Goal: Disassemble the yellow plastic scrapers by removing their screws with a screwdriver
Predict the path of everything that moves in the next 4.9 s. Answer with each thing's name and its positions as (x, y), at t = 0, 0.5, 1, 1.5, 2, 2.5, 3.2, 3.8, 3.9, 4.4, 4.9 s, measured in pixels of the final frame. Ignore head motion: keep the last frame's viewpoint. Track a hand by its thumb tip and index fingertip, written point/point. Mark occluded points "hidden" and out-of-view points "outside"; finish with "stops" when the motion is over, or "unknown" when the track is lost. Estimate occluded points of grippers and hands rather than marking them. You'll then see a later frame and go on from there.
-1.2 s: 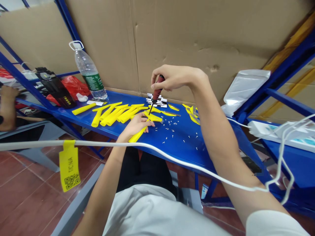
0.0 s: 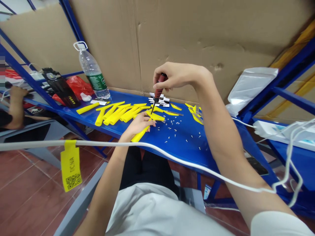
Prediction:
red and black screwdriver: (158, 92) (159, 88) (161, 88) (161, 92) (163, 90) (165, 86) (189, 55) (187, 56) (186, 57) (186, 58) (193, 45)
yellow plastic scraper: (142, 132) (141, 130) (145, 126) (145, 127) (148, 124) (145, 124) (163, 116) (170, 114) (170, 114) (171, 115) (185, 108)
left hand: (157, 122)/(153, 114) (156, 120)/(153, 115) (159, 118)/(153, 115) (159, 118)/(156, 118) (162, 114)/(155, 119) (158, 113)/(157, 121) (173, 110)/(169, 111) (174, 119)/(182, 110) (173, 118)/(180, 108) (176, 117)/(181, 114) (189, 104)/(188, 105)
right hand: (153, 94)/(157, 89) (153, 90)/(157, 85) (156, 92)/(159, 86) (156, 94)/(159, 89) (157, 93)/(160, 88) (160, 86)/(163, 83) (194, 47)/(197, 45) (189, 47)/(194, 48) (189, 47)/(194, 48) (187, 49)/(193, 49) (193, 36)/(196, 37)

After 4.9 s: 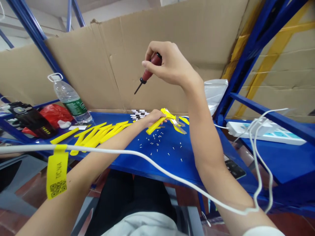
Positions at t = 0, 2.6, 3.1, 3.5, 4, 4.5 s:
red and black screwdriver: (147, 74) (141, 70) (141, 66) (142, 57) (143, 50) (133, 67)
yellow plastic scraper: (157, 124) (121, 131) stops
yellow plastic scraper: (65, 136) hidden (66, 130) (65, 113) (102, 106) (118, 107)
black and white scraper packaging: (79, 127) hidden (72, 124) (73, 100) (118, 97) (130, 94)
left hand: (168, 117)/(167, 117) (90, 123)/(85, 129) (73, 130)/(66, 132) (74, 114)/(71, 111) (113, 108)/(111, 104) (133, 111)/(118, 92)
right hand: (145, 68)/(148, 68) (143, 63)/(145, 64) (142, 59)/(146, 60) (137, 64)/(143, 54) (132, 61)/(146, 63) (128, 88)/(141, 77)

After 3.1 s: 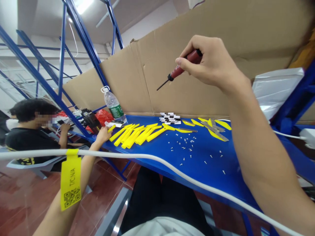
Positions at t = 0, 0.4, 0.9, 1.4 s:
red and black screwdriver: (178, 71) (178, 63) (180, 56) (170, 74)
yellow plastic scraper: (111, 129) (113, 116) (142, 108) (159, 108)
black and white scraper packaging: (115, 125) (117, 106) (154, 96) hidden
left hand: (115, 130)/(111, 131) (117, 117)/(115, 114) (148, 112)/(146, 108) (165, 114)/(153, 98)
right hand: (178, 64)/(184, 65) (173, 70)/(179, 59) (168, 68)/(181, 67) (164, 94)/(176, 81)

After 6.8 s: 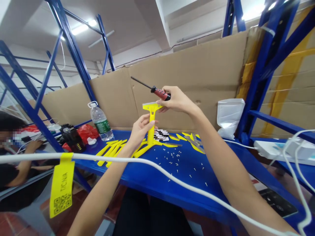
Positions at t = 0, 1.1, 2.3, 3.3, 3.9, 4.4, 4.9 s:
red and black screwdriver: (159, 93) (169, 124) (181, 159) (175, 161) (179, 157) stops
yellow plastic scraper: (152, 123) (144, 174) (144, 179) stops
left hand: (155, 120)/(152, 116) (157, 160)/(154, 160) (160, 165)/(156, 171) stops
right hand: (153, 105)/(163, 99) (160, 125)/(172, 111) (176, 158)/(187, 153) (172, 156)/(178, 157) (179, 153)/(182, 150) stops

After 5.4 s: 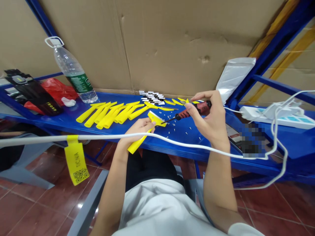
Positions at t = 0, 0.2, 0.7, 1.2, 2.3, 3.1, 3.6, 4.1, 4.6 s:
left hand: (159, 123)/(153, 130) (158, 123)/(153, 130) (158, 122)/(154, 130) (159, 122)/(153, 130) (157, 121)/(153, 130) (157, 122)/(153, 130) (158, 122)/(153, 129) (158, 122)/(154, 130) (158, 119)/(157, 122)
right hand: (188, 106)/(195, 101) (187, 108)/(195, 103) (186, 110)/(193, 105) (188, 111)/(194, 102) (184, 112)/(197, 102) (189, 108)/(198, 102) (183, 112)/(196, 104) stops

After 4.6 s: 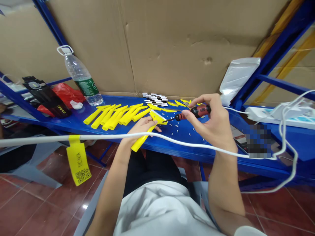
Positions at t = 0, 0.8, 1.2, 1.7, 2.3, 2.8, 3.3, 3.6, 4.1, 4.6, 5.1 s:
red and black screwdriver: (185, 115) (185, 112) (181, 113) (179, 115) stops
left hand: (161, 121)/(160, 124) (164, 123)/(161, 124) (165, 125)/(162, 124) stops
right hand: (184, 112)/(194, 106) (185, 109)/(192, 107) (180, 110)/(187, 108) (180, 110)/(185, 110) (181, 113)/(182, 111) (180, 112)/(182, 108) (181, 111)/(185, 107) (183, 111)/(186, 107) (182, 112)/(186, 106) (180, 113)/(184, 108) (180, 112)/(183, 108)

